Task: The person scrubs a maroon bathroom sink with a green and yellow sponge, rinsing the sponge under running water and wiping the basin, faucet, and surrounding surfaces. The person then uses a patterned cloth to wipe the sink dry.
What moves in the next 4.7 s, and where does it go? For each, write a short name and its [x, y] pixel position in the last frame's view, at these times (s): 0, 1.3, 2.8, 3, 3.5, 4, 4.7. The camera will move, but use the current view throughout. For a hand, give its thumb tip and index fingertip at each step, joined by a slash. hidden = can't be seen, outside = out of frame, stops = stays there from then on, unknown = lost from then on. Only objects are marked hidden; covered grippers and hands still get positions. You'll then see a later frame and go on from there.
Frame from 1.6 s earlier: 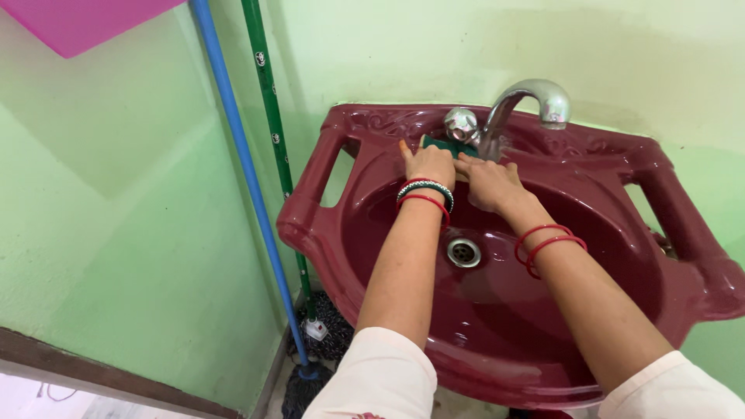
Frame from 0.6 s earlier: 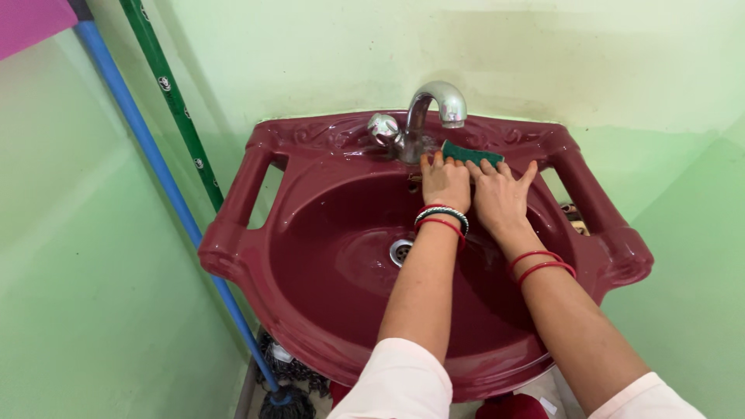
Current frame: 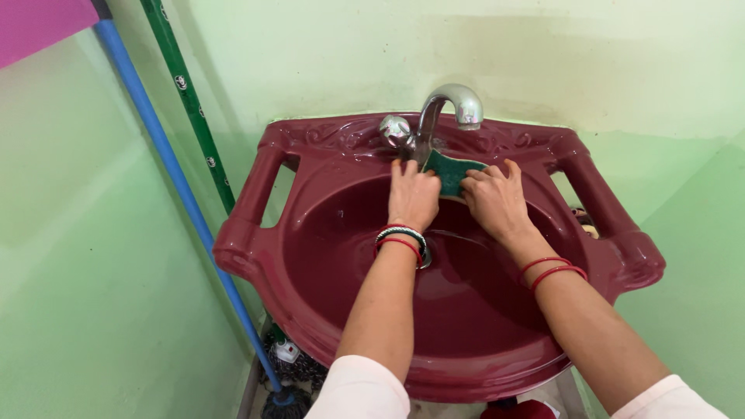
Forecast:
green and yellow sponge: [453, 173] [466, 175] [489, 167] [485, 162] [483, 157] [505, 175] [541, 186]
left hand: [427, 191]/[431, 191] [460, 212]/[463, 176] [467, 214]/[475, 170] [472, 205]/[474, 164] [479, 196]/[472, 166] [489, 215]/[496, 172] [521, 232]/[527, 189]
right hand: [466, 192]/[465, 183] [489, 196]/[483, 176] [487, 184]/[492, 172] [490, 175]/[489, 158] [483, 168]/[483, 161] [516, 189]/[509, 173] [540, 212]/[547, 193]

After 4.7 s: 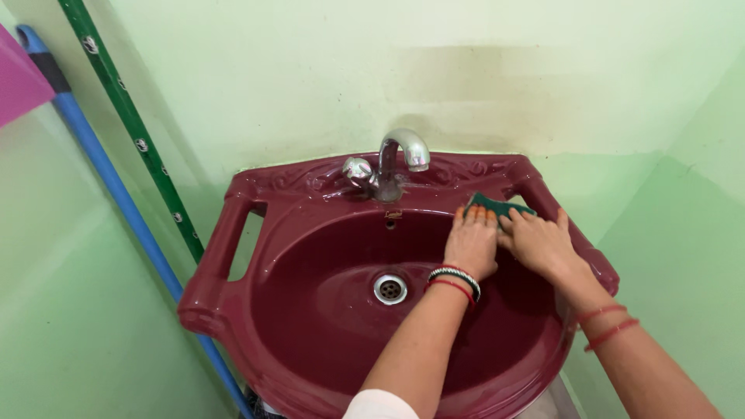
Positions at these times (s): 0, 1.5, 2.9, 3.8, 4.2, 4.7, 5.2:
green and yellow sponge: [499, 211] [456, 158] [437, 188] [358, 204] [343, 194] [326, 199] [297, 227]
left hand: [486, 257]/[487, 214] [451, 180]/[444, 151] [418, 197]/[419, 202] [351, 227]/[339, 209] [332, 212]/[324, 194] [318, 226]/[307, 212] [282, 260]/[280, 257]
right hand: [501, 236]/[506, 216] [461, 193]/[457, 166] [454, 199]/[453, 194] [400, 241]/[375, 211] [353, 223]/[358, 220] [362, 236]/[342, 208] [337, 248]/[311, 230]

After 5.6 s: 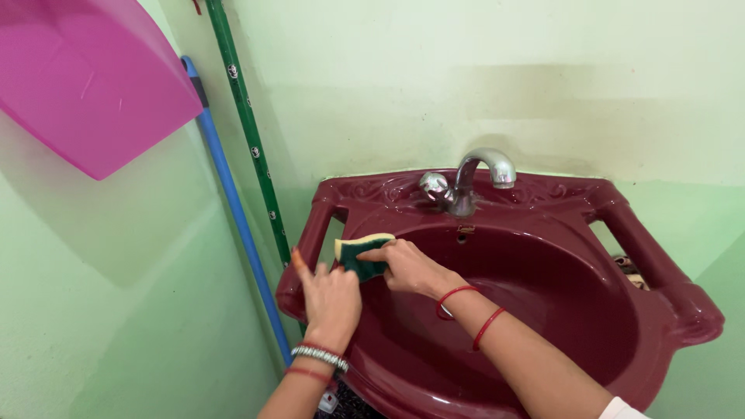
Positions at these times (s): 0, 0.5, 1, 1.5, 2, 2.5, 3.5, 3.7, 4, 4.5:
green and yellow sponge: [364, 255] [355, 247] [369, 231] [377, 213] [385, 207] [374, 217] [345, 290] [340, 316] [346, 343] [395, 387]
left hand: [344, 281]/[345, 289] [349, 296]/[341, 256] [376, 285]/[355, 228] [385, 259]/[363, 204] [389, 257]/[367, 200] [379, 264]/[356, 216] [343, 324]/[322, 286] [342, 360]/[320, 314] [353, 398]/[330, 347] outside/[384, 396]
right hand: [393, 270]/[360, 255] [387, 283]/[350, 248] [391, 261]/[363, 230] [387, 242]/[372, 213] [390, 248]/[377, 202] [384, 258]/[366, 219] [387, 311]/[333, 288] [375, 332]/[324, 313] [388, 356]/[329, 344] [451, 399]/[387, 396]

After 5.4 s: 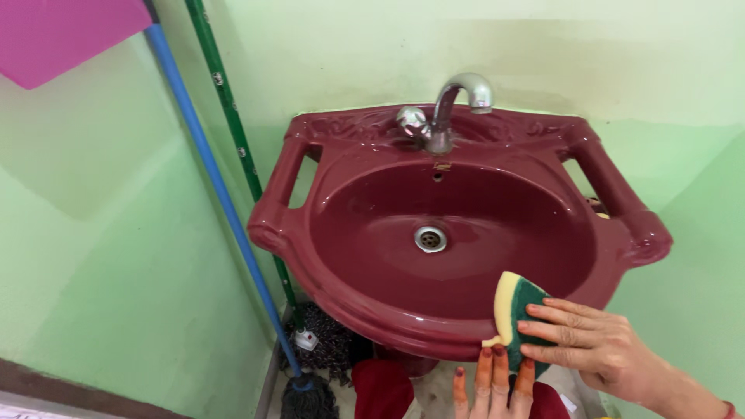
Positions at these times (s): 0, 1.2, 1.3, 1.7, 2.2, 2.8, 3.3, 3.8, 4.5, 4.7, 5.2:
green and yellow sponge: [523, 322] [637, 220] [631, 211] [606, 180] [587, 142] [571, 125] [548, 135] [499, 146] [413, 159] [387, 155] [371, 142]
left hand: [528, 369]/[524, 353] [628, 269]/[607, 224] [619, 256]/[610, 224] [623, 221]/[583, 196] [569, 161]/[561, 162] [554, 144]/[546, 153] [533, 145]/[528, 153] [484, 155]/[481, 166] [389, 166]/[387, 176] [366, 166]/[363, 177] [351, 152]/[347, 159]
right hand: [565, 350]/[524, 344] [656, 256]/[623, 217] [645, 248]/[613, 209] [620, 218]/[595, 184] [622, 175]/[573, 147] [591, 150]/[557, 131] [573, 164]/[535, 143] [528, 175]/[491, 154] [431, 185]/[403, 159] [407, 176]/[380, 156] [386, 164]/[370, 150]

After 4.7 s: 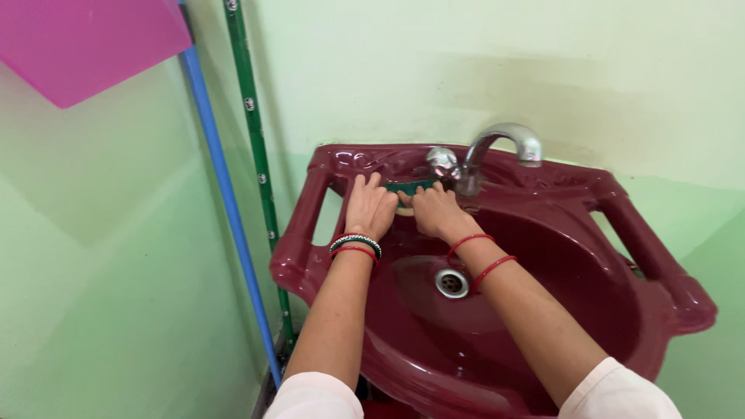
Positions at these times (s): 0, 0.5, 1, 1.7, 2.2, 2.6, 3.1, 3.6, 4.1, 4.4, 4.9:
green and yellow sponge: [409, 192] [391, 176] [356, 173] [344, 170] [311, 213] [307, 237] [308, 263] [324, 316] [414, 393] [470, 411] [603, 403]
left hand: [387, 201]/[382, 212] [371, 185]/[367, 192] [333, 167]/[330, 175] [319, 161]/[322, 163] [270, 231]/[297, 205] [263, 265]/[289, 233] [284, 323]/[285, 273] [326, 400]/[314, 343] outside outside outside
right hand: [427, 214]/[400, 192] [403, 199]/[387, 183] [362, 198]/[340, 169] [364, 197]/[329, 167] [353, 240]/[300, 209] [349, 267]/[297, 236] [352, 294]/[298, 276] [373, 347]/[322, 343] outside outside outside

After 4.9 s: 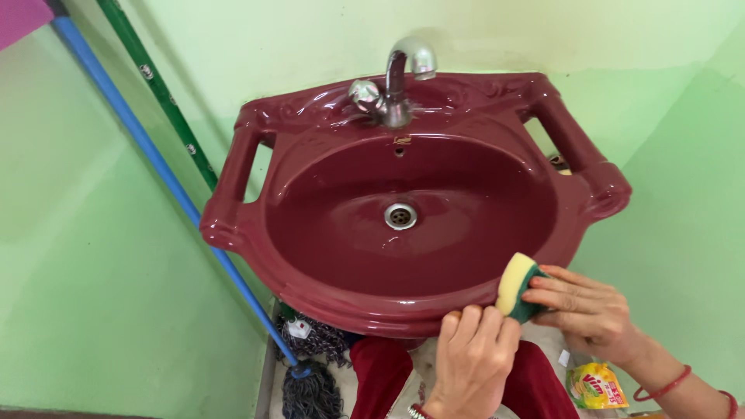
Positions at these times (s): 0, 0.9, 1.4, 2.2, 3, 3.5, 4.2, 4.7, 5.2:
green and yellow sponge: [523, 289] [580, 212] [554, 164] [511, 102] [460, 121] [396, 139] [324, 143] [315, 144] [267, 191]
left hand: [506, 335]/[506, 337] [593, 274]/[559, 209] [571, 195]/[538, 153] [505, 115]/[494, 114] [441, 126]/[439, 132] [373, 147]/[374, 146] [307, 144]/[306, 150] [298, 146]/[295, 152] [259, 199]/[260, 207]
right hand: [550, 309]/[538, 313] [586, 229]/[586, 208] [570, 164]/[566, 150] [515, 109]/[508, 94] [457, 138]/[457, 116] [392, 170]/[393, 132] [323, 153]/[323, 136] [315, 158]/[316, 145] [283, 206]/[279, 187]

